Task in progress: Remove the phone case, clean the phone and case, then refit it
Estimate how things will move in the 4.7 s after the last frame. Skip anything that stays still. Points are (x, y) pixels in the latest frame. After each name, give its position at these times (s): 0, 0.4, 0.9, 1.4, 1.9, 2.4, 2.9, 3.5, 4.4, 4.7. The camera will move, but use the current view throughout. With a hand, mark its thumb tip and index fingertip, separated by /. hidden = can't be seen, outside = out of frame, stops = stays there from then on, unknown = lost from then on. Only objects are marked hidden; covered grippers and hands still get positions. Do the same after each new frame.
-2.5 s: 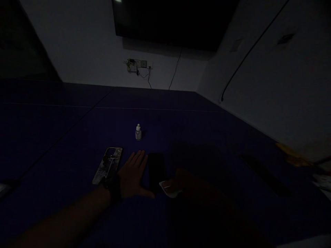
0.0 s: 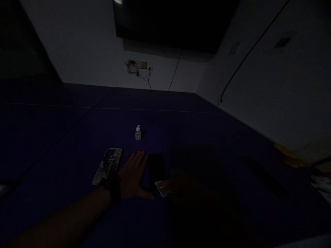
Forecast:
white cleaning wipe: hidden (160, 185) (165, 188) (163, 169) (163, 179) (162, 158) (166, 191) (164, 176) (160, 182) (159, 172)

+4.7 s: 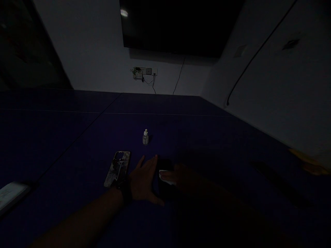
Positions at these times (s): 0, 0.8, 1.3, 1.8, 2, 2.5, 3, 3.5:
blue smartphone: (165, 178) (165, 180) (166, 179) (166, 181) (167, 180) (169, 181) (170, 182) (168, 187)
white cleaning wipe: (167, 177) (163, 183) (169, 170) (163, 165) (170, 162) (177, 198) (188, 190) (186, 177)
left hand: (164, 206)/(159, 156) (163, 205)/(160, 158) (163, 205)/(160, 157) (162, 204)/(159, 156) (163, 207)/(160, 157) (164, 206)/(163, 159) (163, 200)/(163, 159) (159, 202)/(157, 178)
right hand: (173, 186)/(159, 181) (169, 190)/(158, 187) (175, 177)/(164, 172) (170, 172)/(154, 165) (176, 168)/(164, 162) (182, 206)/(171, 200) (197, 199)/(181, 189) (194, 189)/(179, 177)

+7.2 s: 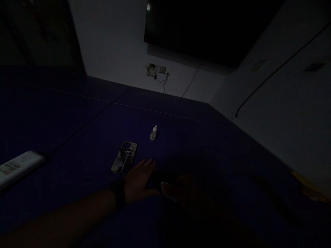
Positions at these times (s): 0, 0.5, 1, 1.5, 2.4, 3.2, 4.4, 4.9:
blue smartphone: (165, 183) (165, 182) (163, 181) (162, 181) (165, 179) (167, 174) (165, 178) (165, 177)
white cleaning wipe: (168, 190) (162, 185) (158, 187) (156, 187) (186, 178) (182, 169) (179, 178) (163, 176)
left hand: (158, 195)/(159, 171) (159, 196)/(159, 171) (156, 199)/(158, 171) (155, 200)/(158, 171) (154, 189)/(159, 169) (153, 184)/(158, 165) (154, 189)/(156, 168) (153, 190)/(155, 166)
right hand: (170, 192)/(163, 189) (165, 191)/(157, 184) (163, 193)/(153, 187) (162, 194)/(151, 190) (184, 192)/(180, 171) (180, 166)/(178, 172) (186, 181)/(173, 174) (169, 182)/(156, 172)

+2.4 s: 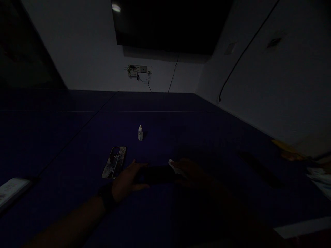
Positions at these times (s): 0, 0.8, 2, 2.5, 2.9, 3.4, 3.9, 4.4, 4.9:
white cleaning wipe: (176, 168) (172, 161) (170, 170) (154, 171) (177, 168) (152, 171) (168, 172) (180, 175) (164, 181)
right hand: (177, 181)/(170, 163) (169, 158)/(170, 165) (177, 171)/(164, 167) (161, 175)/(148, 170) (183, 170)/(170, 167) (161, 176)/(146, 170) (175, 176)/(160, 171) (185, 176)/(171, 173) (173, 185)/(159, 179)

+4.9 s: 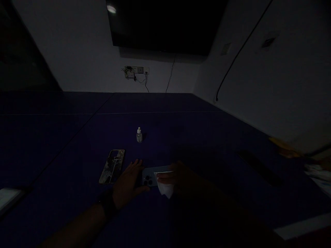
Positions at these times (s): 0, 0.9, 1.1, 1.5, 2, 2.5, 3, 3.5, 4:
blue smartphone: (158, 176) (164, 175) (165, 175) (161, 179) (159, 178) (161, 179) (161, 181) (160, 179) (161, 183)
white cleaning wipe: (165, 184) (178, 168) (182, 163) (167, 157) (159, 156) (162, 164) (163, 175) (162, 165) (163, 174)
left hand: (148, 189)/(146, 169) (165, 189)/(166, 167) (164, 190)/(166, 170) (165, 197)/(166, 168) (166, 195)/(161, 163) (166, 195)/(161, 166) (166, 194)/(161, 166) (167, 195)/(160, 169) (166, 195)/(162, 166)
right hand: (174, 188)/(159, 182) (180, 171)/(175, 168) (184, 162)/(182, 166) (174, 161)/(166, 159) (167, 164)/(154, 155) (171, 172)/(158, 165) (176, 188)/(162, 177) (161, 164)/(157, 162) (169, 183)/(162, 177)

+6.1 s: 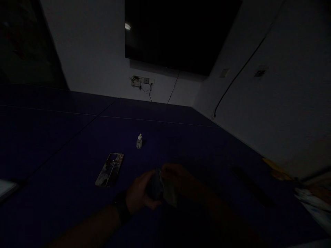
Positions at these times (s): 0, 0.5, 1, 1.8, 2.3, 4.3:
blue smartphone: (156, 186) (157, 187) (157, 187) (156, 187) (157, 186) (148, 188)
white cleaning wipe: (169, 190) (165, 182) (165, 181) (165, 179) (163, 177) (154, 188)
left hand: (159, 205)/(160, 173) (159, 203)/(160, 172) (160, 203)/(161, 174) (159, 202)/(160, 173) (159, 203)/(160, 174) (150, 170)/(157, 175)
right hand: (159, 173)/(161, 180) (153, 169)/(162, 178) unknown

